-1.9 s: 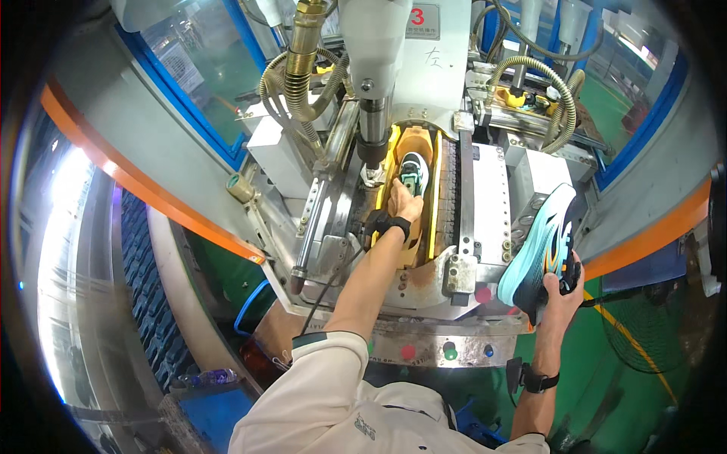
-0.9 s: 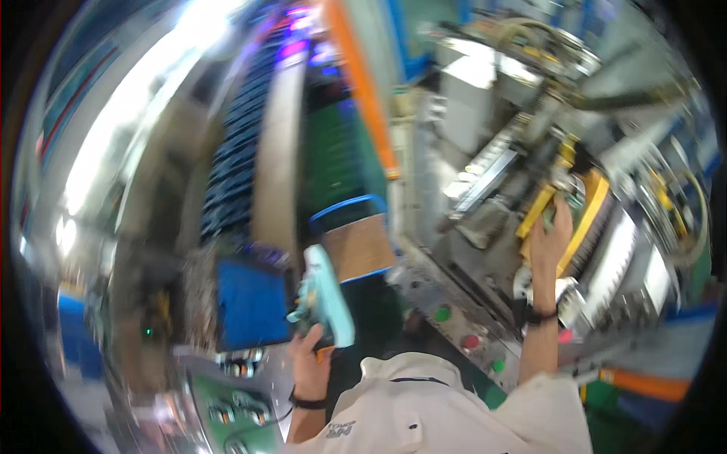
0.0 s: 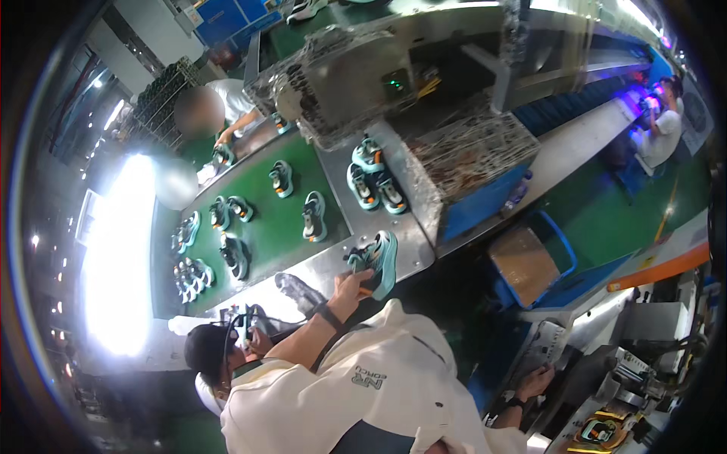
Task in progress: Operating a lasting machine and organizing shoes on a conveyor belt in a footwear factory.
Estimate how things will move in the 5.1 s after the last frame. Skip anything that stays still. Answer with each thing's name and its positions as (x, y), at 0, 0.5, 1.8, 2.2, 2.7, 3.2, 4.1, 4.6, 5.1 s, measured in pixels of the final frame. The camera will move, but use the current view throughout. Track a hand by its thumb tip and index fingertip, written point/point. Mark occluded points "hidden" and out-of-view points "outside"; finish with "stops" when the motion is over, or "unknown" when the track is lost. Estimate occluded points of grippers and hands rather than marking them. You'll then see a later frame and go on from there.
teal and black sneaker: (376, 264) (336, 226) (290, 170) stops
teal and black sneaker: hidden hidden (380, 0) (384, 0) (609, 321) outside (599, 447) (613, 428) (613, 437)
teal and black sneaker: hidden hidden hidden hidden outside outside (619, 432) (594, 364) (544, 391)
left hand: (372, 273)/(371, 272) (337, 233)/(335, 234) (369, 217)/(371, 211) (386, 134)/(438, 152) (573, 302)/(586, 305) (588, 448)/(597, 429) (591, 414)/(591, 409) (550, 348)/(556, 336) (506, 367)/(510, 359)
right hand: (546, 366)/(551, 362) (578, 305)/(583, 303) (397, 3)/outside (464, 30)/outside (573, 368)/(624, 351) outside (600, 453)/outside (604, 419)/(609, 432) (527, 358)/(531, 356)

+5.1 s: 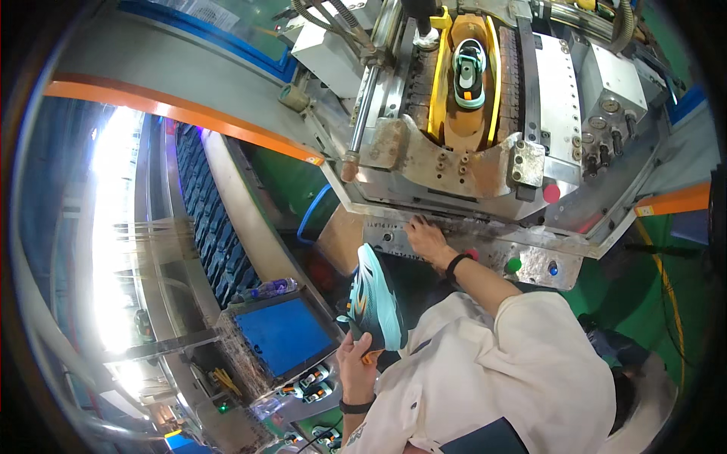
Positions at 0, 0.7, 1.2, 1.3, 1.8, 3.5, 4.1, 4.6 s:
teal and black sneaker: (373, 302) (371, 328) (338, 391) (341, 402) (352, 421) hidden hidden hidden
teal and black sneaker: hidden hidden hidden hidden hidden (230, 381) (546, 166) (595, 120)
teal and black sneaker: hidden hidden hidden hidden hidden (474, 74) (474, 74) (458, 70)
left hand: (366, 335)/(366, 323) (371, 351)/(372, 342) (359, 392)/(361, 386) (360, 400)/(363, 395) (365, 417)/(368, 418) (231, 395)/(202, 374) (432, 140)/(414, 109) (477, 83)/(465, 80)
right hand: (412, 235)/(410, 229) (406, 237)/(408, 229) (397, 225)/(389, 216) (354, 231)/(344, 224) (223, 311)/(216, 305) (254, 376)/(212, 366) (559, 201)/(572, 170) (618, 135)/(632, 126)

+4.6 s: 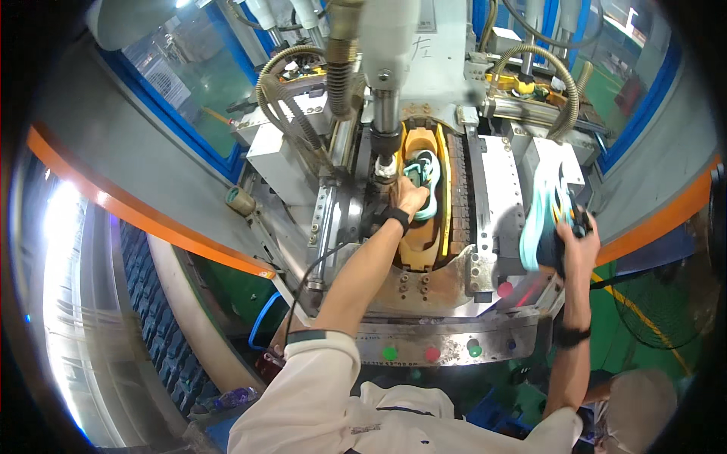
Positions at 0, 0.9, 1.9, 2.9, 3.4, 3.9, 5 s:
teal and black sneaker: (550, 216) (429, 181) (433, 193) hidden hidden hidden hidden
teal and black sneaker: (421, 182) (339, 393) outside outside outside stops
left hand: (439, 193)/(427, 190) (337, 421)/(333, 406) outside outside outside outside outside
right hand: (572, 228)/(584, 214) (413, 216)/(419, 195) (392, 306)/(388, 300) unknown

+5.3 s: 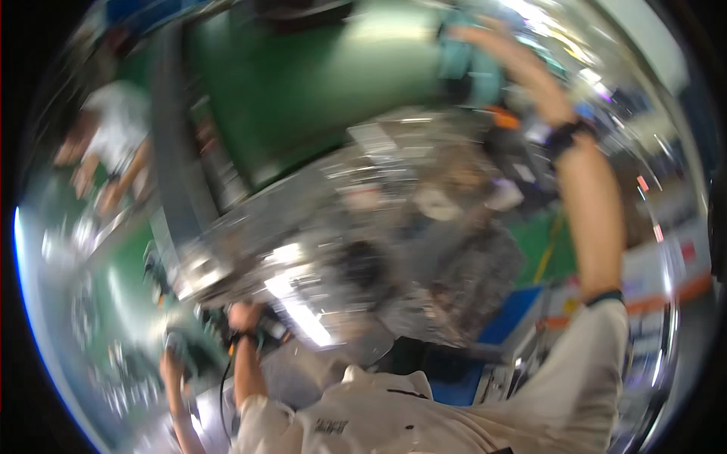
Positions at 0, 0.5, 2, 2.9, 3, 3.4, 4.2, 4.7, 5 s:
teal and black sneaker: (473, 66) (683, 324) outside (560, 425) (561, 427) (561, 427) (561, 427) hidden hidden
teal and black sneaker: hidden (630, 444) (569, 426) (583, 415) (573, 419) (548, 443) (478, 446) (257, 305) (196, 247)
left hand: (198, 347)/(193, 347) (356, 338)/(355, 316) (547, 423)/(548, 414) (525, 396)/(525, 384) (509, 402)/(513, 390) (493, 421)/(494, 416) (408, 406)/(403, 401) (252, 284)/(250, 285) (210, 244)/(209, 246)

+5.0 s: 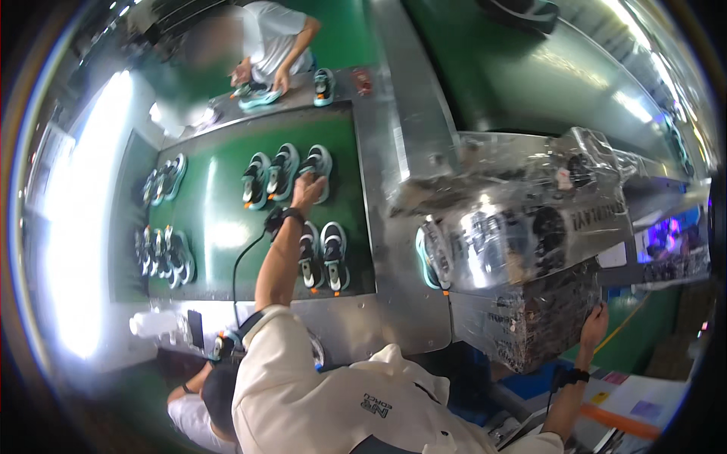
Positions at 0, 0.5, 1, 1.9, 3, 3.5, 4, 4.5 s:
teal and black sneaker: (520, 14) (520, 14) (548, 7) (579, 335) (568, 393) outside outside outside
left hand: (318, 178)/(315, 179) outside outside (548, 321)/(576, 293) (557, 371)/(573, 338) outside outside outside
right hand: (598, 304)/(604, 299) (588, 292)/(584, 297) (594, 282)/(591, 288) (565, 354)/(597, 330) (551, 408)/(568, 394) outside outside outside

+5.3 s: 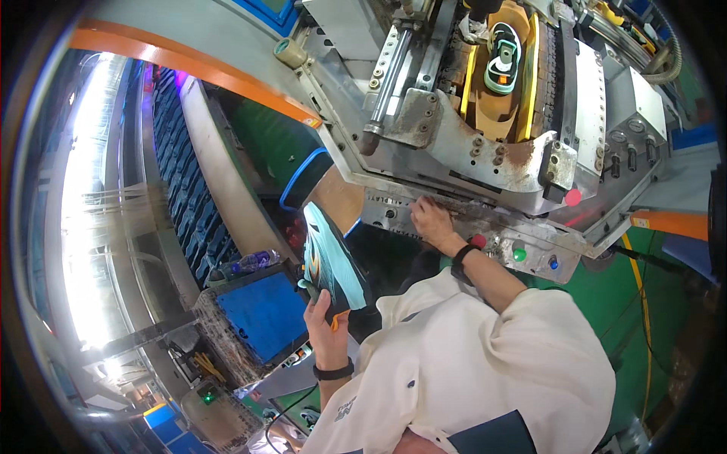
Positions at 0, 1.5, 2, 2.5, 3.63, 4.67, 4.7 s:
teal and black sneaker: (329, 267) (343, 368) (320, 400) (293, 409) (293, 409) hidden hidden
teal and black sneaker: hidden (293, 359) (293, 359) (293, 359) (310, 410) hidden hidden
left hand: (322, 293)/(324, 287) (356, 365)/(356, 358) (324, 396)/(328, 393) (299, 389)/(300, 391) (321, 399)/(324, 408) (134, 349)/(137, 348) (134, 347)/(138, 347)
right hand: (414, 215)/(413, 207) outside/(136, 447) (261, 137)/(256, 122) (199, 268)/(201, 255) (199, 281)/(199, 269) (221, 323)/(211, 313) (222, 322)/(211, 312)

